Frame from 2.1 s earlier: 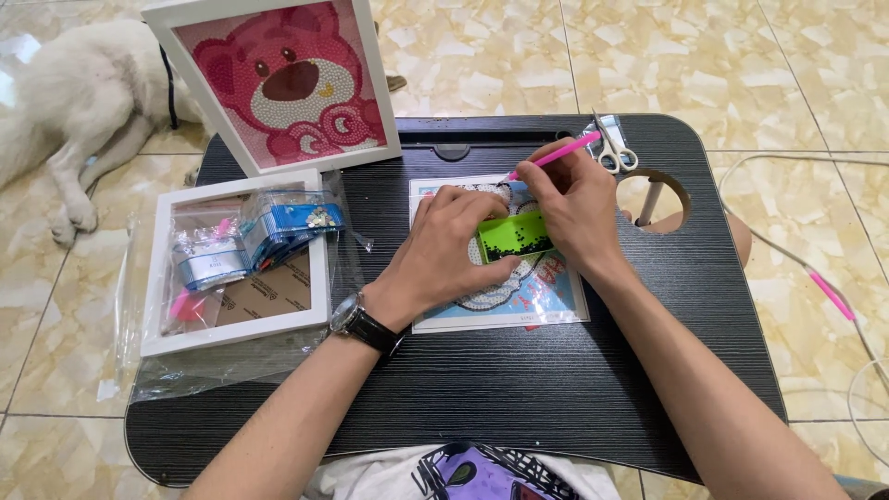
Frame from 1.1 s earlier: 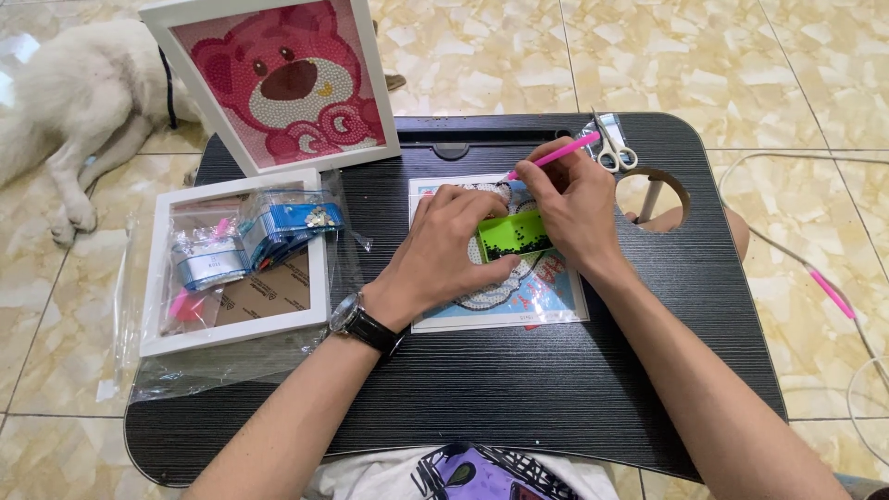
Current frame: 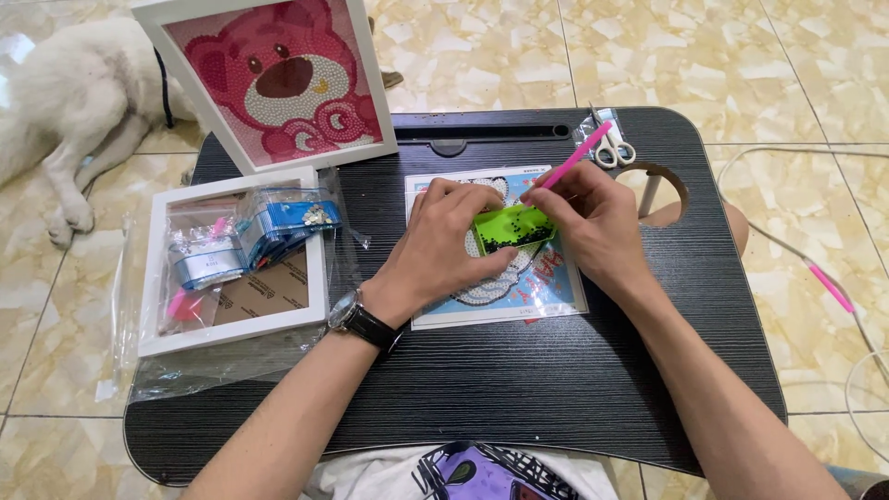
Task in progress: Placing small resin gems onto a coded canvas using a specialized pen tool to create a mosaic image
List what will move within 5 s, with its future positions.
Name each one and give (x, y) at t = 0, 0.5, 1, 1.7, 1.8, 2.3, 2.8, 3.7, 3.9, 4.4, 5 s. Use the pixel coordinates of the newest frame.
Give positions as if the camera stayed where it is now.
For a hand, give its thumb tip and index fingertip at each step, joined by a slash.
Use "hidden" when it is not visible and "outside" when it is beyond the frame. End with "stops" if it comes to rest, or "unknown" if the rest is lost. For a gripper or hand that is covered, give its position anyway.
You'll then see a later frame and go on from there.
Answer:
pink applicator pen: (569, 162) (559, 171) (578, 164) (588, 170) (588, 170) (560, 133) (537, 139) (533, 141) (534, 141) (538, 141) (544, 139)
right hand: (527, 193)/(532, 183) (521, 206)/(527, 197) (534, 193)/(543, 182) (549, 201)/(561, 192) (545, 201)/(558, 190) (517, 156)/(530, 147) (500, 160)/(512, 153) (496, 165)/(509, 159) (499, 160)/(509, 156) (500, 161)/(510, 156) (507, 152)/(516, 147)

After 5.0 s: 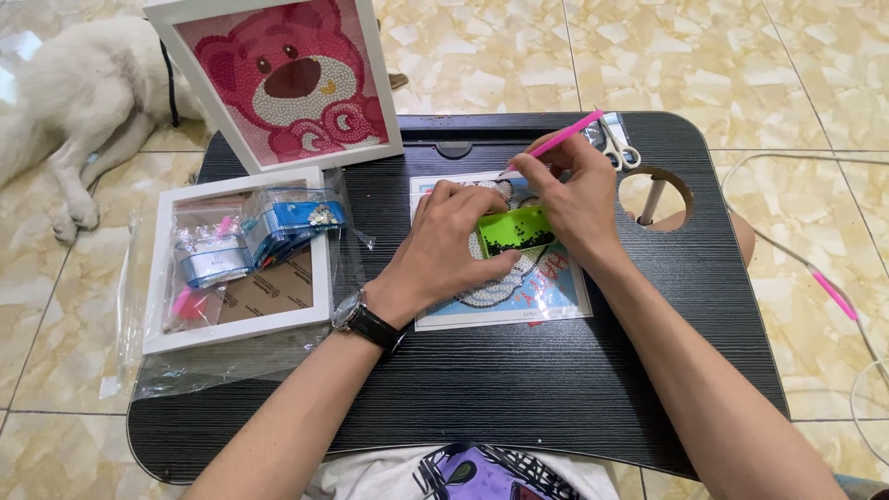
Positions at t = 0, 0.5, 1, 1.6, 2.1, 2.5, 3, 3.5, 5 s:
pink applicator pen: (551, 142) (547, 143) (547, 143) (558, 141) (590, 149) (606, 170) (604, 171) (587, 179) (545, 149)
right hand: (514, 155)/(522, 150) (509, 163)/(517, 155) (506, 164)/(515, 156) (518, 154)/(527, 147) (538, 166)/(550, 161) (562, 193)/(574, 190) (565, 196)/(573, 192) (547, 206)/(559, 200) (508, 166)/(519, 160)

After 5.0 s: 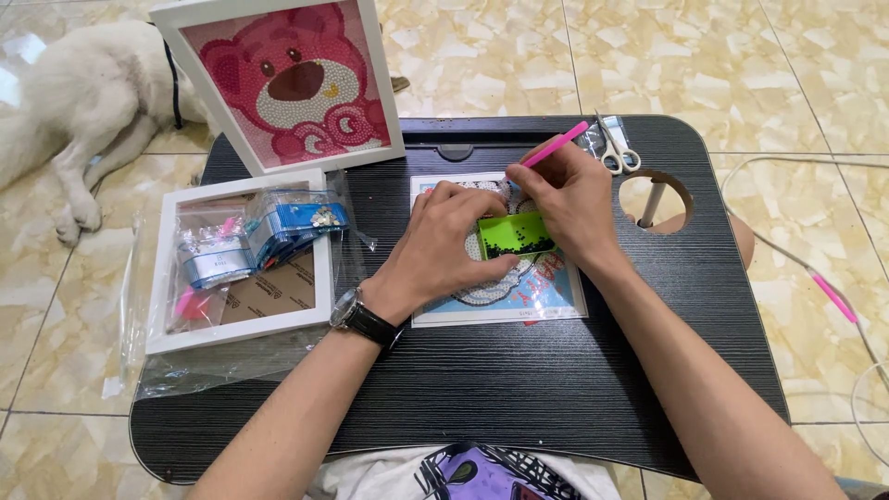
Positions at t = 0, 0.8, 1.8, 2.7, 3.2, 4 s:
pink applicator pen: (546, 151) (579, 161) (580, 169) (563, 158) (544, 183) (551, 146)
green tray of black gems: (517, 233) (511, 238) (507, 239) stops
left hand: (514, 262)/(505, 218) (500, 265)/(497, 220) (497, 267)/(491, 223) stops
right hand: (509, 169)/(521, 162) (527, 176)/(541, 170) (538, 181)/(536, 175) (531, 186)/(527, 179) (515, 215)/(518, 208) (516, 166)/(517, 156)

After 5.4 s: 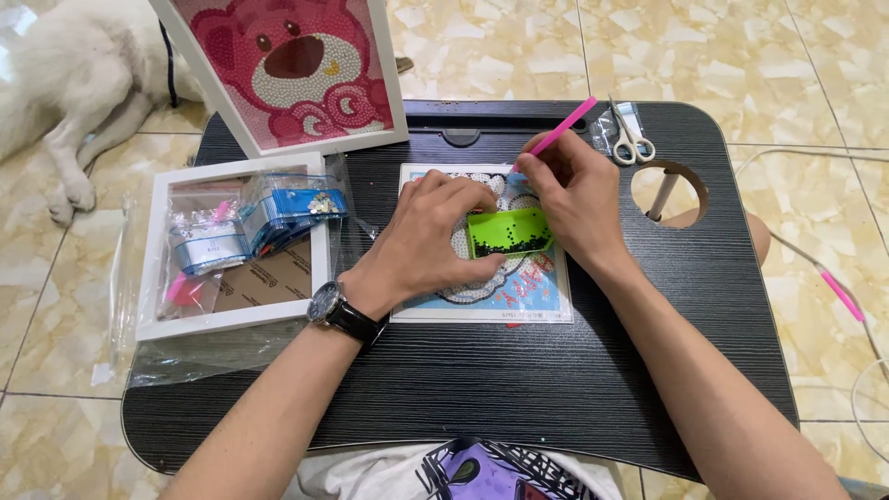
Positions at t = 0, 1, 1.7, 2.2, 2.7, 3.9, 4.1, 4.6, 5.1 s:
pink applicator pen: (554, 135) (557, 136) (558, 136) (585, 130) (581, 159) (591, 154) (575, 159) (574, 161) (585, 121)
left hand: (500, 260)/(493, 218) (500, 258)/(496, 216) (499, 259)/(495, 216) (501, 254)/(498, 208) (509, 246)/(503, 199) (508, 242)/(494, 203) stops
right hand: (522, 156)/(523, 147) (525, 155)/(522, 149) (526, 154)/(522, 149) (542, 146)/(540, 138) (540, 188)/(542, 180) (546, 178)/(549, 171) (538, 191)/(541, 186) (538, 194)/(539, 187) (539, 143)/(543, 139)

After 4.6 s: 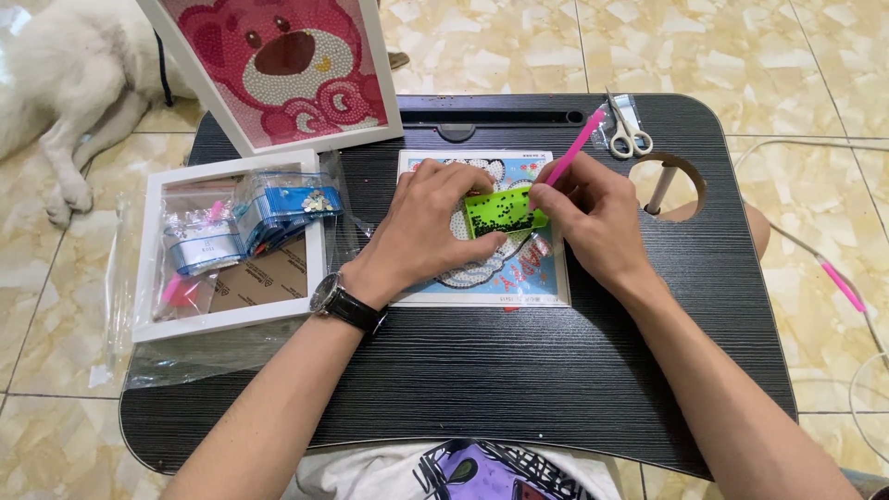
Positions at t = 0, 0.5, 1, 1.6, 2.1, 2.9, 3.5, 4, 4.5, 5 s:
pink applicator pen: (569, 156) (581, 114) (557, 118) (558, 119) (551, 121) (563, 119) (581, 151) (590, 152) (580, 158) (584, 122)
right hand: (534, 190)/(534, 182) (534, 138)/(538, 133) (522, 139)/(524, 135) (523, 139)/(524, 134) (517, 143)/(520, 136) (526, 136)/(526, 132) (540, 178)/(543, 170) (550, 179)/(554, 172) (543, 186)/(546, 177) (536, 142)/(541, 136)

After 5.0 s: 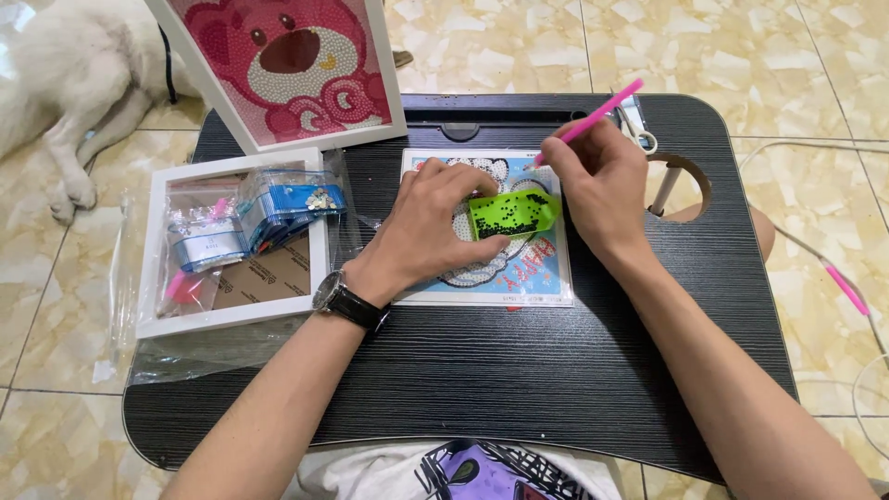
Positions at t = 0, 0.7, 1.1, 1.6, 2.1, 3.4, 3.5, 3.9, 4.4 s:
pink applicator pen: (589, 121) (565, 122) (596, 134) (596, 155) (585, 159) (603, 146) (605, 144) (604, 146) (596, 150)
left hand: (500, 243)/(495, 198) (503, 244)/(497, 195) (502, 243)/(496, 197) (503, 242)/(492, 199) (503, 242)/(493, 197) (509, 236)/(497, 196) (512, 231)/(497, 199) (504, 238)/(497, 195) (495, 232)/(494, 179)
right hand: (541, 140)/(546, 135) (526, 143)/(529, 138) (545, 153)/(551, 150) (551, 181)/(556, 172) (536, 185)/(543, 176) (553, 162)/(557, 154) (555, 162)/(559, 154) (555, 163)/(561, 155) (542, 169)/(548, 160)

